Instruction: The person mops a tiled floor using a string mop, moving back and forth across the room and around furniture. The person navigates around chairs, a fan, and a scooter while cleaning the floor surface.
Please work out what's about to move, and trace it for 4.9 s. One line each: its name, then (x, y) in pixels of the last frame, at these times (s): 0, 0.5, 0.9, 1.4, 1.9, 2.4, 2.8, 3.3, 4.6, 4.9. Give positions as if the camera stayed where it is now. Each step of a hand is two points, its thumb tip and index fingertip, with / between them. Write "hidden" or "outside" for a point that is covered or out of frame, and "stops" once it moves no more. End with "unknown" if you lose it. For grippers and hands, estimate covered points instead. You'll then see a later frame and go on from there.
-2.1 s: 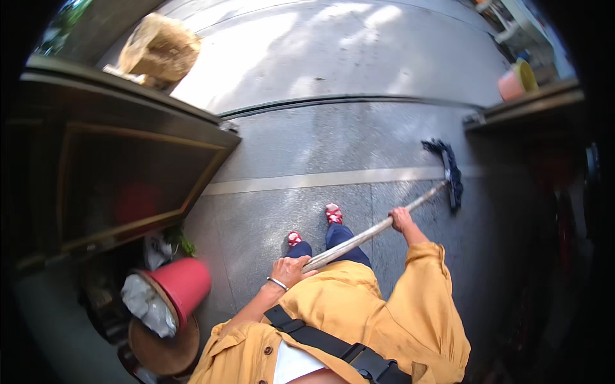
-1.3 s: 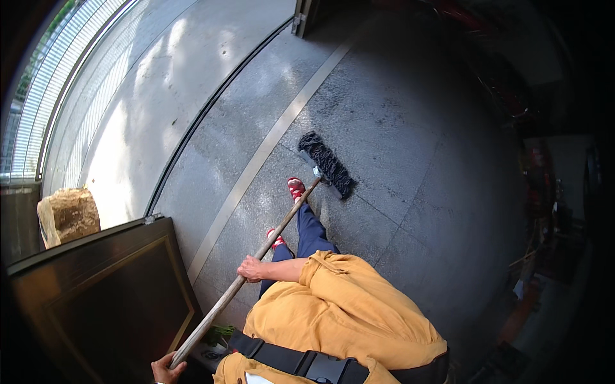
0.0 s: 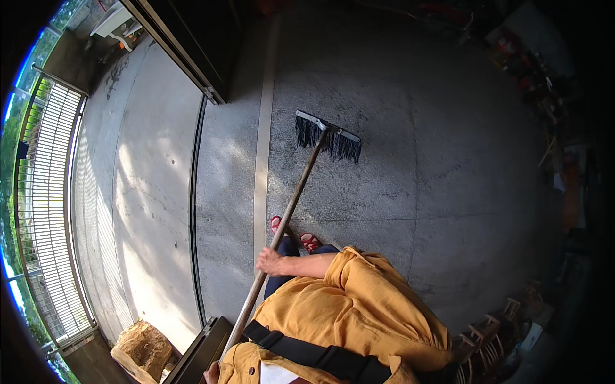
string mop with wooden handle: (296, 197) (282, 182) (282, 142) (307, 56) (299, 36) (322, 4) (414, 26) (427, 65) (413, 22) (469, 66)
left hand: (224, 366)/(217, 360) (228, 320)/(222, 314) (217, 270)/(209, 265) (239, 100)/(236, 100) (223, 59)/(216, 60) outside outside (411, 8)/(408, 5) outside outside
right hand: (262, 267)/(264, 267) (266, 226)/(268, 224) (262, 186)/(263, 186) (288, 85)/(288, 86) (282, 68)/(280, 67) (288, 17)/(292, 16) (382, 37)/(384, 36) (414, 94)/(416, 98) (377, 10)/(376, 8) (438, 55)/(440, 56)

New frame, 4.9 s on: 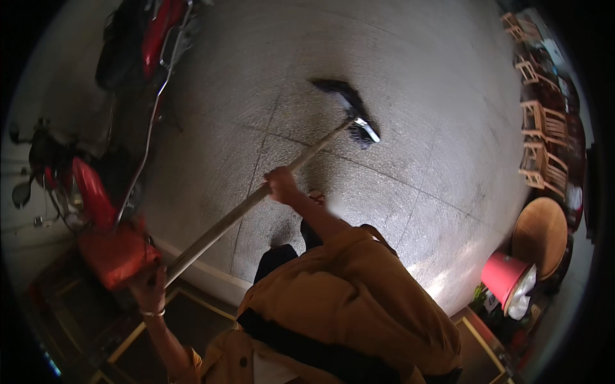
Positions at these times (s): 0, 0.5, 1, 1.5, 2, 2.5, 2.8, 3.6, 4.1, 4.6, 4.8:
string mop with wooden handle: (300, 161) (355, 193) (257, 168) (215, 151) (314, 52) (396, 74) (365, 56) (215, 44) outside outside (407, 10)
left hand: (163, 267)/(160, 278) (277, 187)/(268, 188) (109, 268)/(108, 275) (104, 296)/(108, 308) (143, 80)/(128, 97) (351, 25)/(343, 21) (303, 13)/(296, 11) (84, 112)/(76, 133) outside/(138, 4) outside outside
right hand: (268, 187)/(270, 184) (358, 189)/(362, 195) (221, 196)/(223, 192) (184, 207)/(182, 203) (276, 87)/(275, 83) (392, 98)/(396, 102) (368, 81)/(372, 83) (184, 93)/(179, 93) (257, 14)/(255, 14) (395, 26)/(398, 26) (410, 42)/(413, 43)

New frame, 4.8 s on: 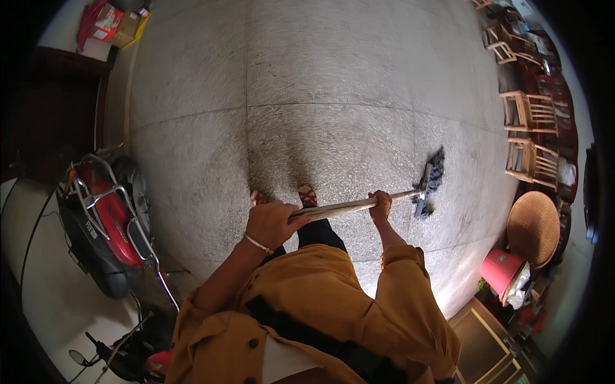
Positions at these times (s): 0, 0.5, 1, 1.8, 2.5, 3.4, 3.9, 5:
string mop with wooden handle: (362, 204) (220, 203) (156, 204) (249, 55) (317, 66) (135, 95) (194, 1) outside
left hand: (309, 219)/(296, 210) (124, 257)/(124, 258) (117, 353)/(127, 363) (68, 126)/(65, 146) (229, 34)/(221, 33) (44, 207)/(48, 224) (56, 48)/(50, 60) outside
right hand: (370, 195)/(374, 199) (241, 195)/(240, 193) (162, 256)/(157, 254) (222, 98)/(222, 97) (332, 94)/(331, 91) (128, 142)/(126, 142) (174, 40)/(171, 37) (234, 2)/outside

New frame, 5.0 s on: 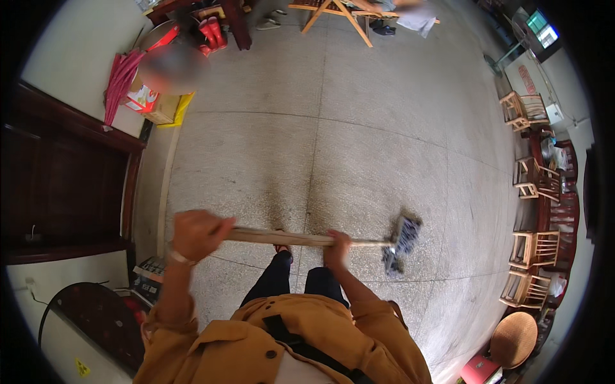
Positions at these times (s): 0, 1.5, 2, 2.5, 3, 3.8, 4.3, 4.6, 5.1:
string mop with wooden handle: (319, 241) (316, 125) (385, 165) (259, 104) (177, 135) (200, 64) (279, 31) (328, 52) (282, 46)
left hand: (230, 222)/(218, 229) (224, 116)/(214, 124) (365, 106)/(349, 103) (177, 60)/(171, 64) (79, 221)/(80, 237) (117, 92)/(113, 103) (221, 15)/(214, 18) (283, 15)/(274, 16) (226, 10)/(219, 11)
right hand: (329, 238)/(328, 234) (319, 142)/(318, 134) (388, 193)/(387, 190) (275, 136)/(275, 128) (174, 180)/(172, 179) (191, 98)/(186, 99) (290, 52)/(288, 48) (343, 85)/(341, 80) (293, 78)/(294, 72)

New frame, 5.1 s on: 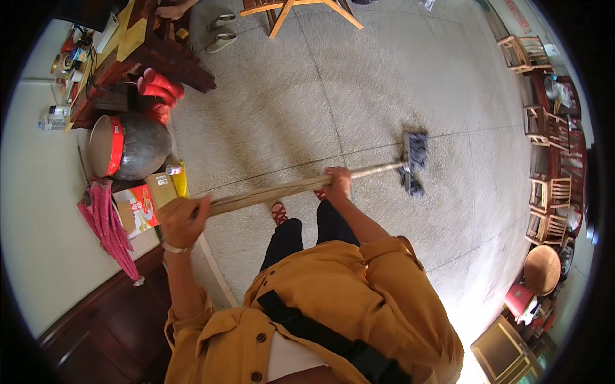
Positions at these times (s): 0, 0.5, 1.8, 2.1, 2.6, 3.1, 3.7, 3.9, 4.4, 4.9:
string mop with wooden handle: (317, 182) (189, 226) (405, 132) (407, 148) (326, 93) (211, 109) (246, 77) (298, 48) (444, 65) (463, 106)
left hand: (207, 198)/(199, 208) (115, 349)/(127, 359) (365, 85)/(349, 86) (401, 82)/(384, 77) (230, 48)/(216, 55) (124, 192)/(122, 198) (77, 191)/(81, 220) (103, 101)/(96, 134) outside (471, 38)/(461, 27)
right hand: (326, 180)/(326, 173) (179, 257)/(178, 257) (399, 146)/(400, 142) (403, 170)/(404, 166) (339, 116)/(338, 109) (227, 113)/(225, 110) (215, 119)/(215, 116) (260, 84)/(260, 82) (424, 83)/(426, 79) (440, 133)/(442, 131)

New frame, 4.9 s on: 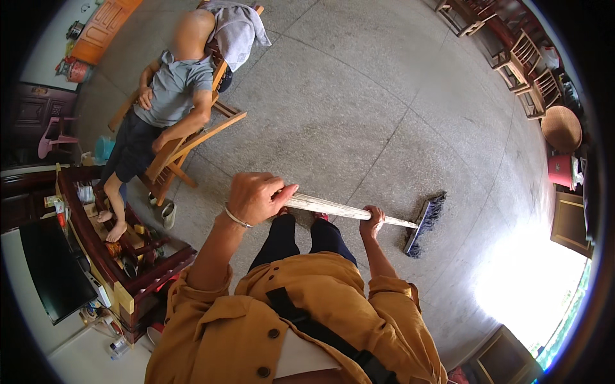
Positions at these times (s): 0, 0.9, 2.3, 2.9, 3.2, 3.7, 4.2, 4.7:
string mop with wooden handle: (357, 213) (216, 134) (441, 148) (330, 59) (300, 41) (391, 28) (475, 72) (461, 66)
left hand: (293, 187)/(271, 197) (112, 249)/(116, 261) (413, 77)/(416, 75) (137, 23)/(137, 23) (113, 56)/(116, 68) outside (457, 1)/(458, 5) outside
right hand: (366, 211)/(366, 210) (209, 169)/(206, 166) (427, 167)/(431, 160) (286, 70)/(283, 63) (266, 62)/(261, 58) (355, 35)/(350, 33) (459, 98)/(460, 96) (448, 107)/(448, 102)

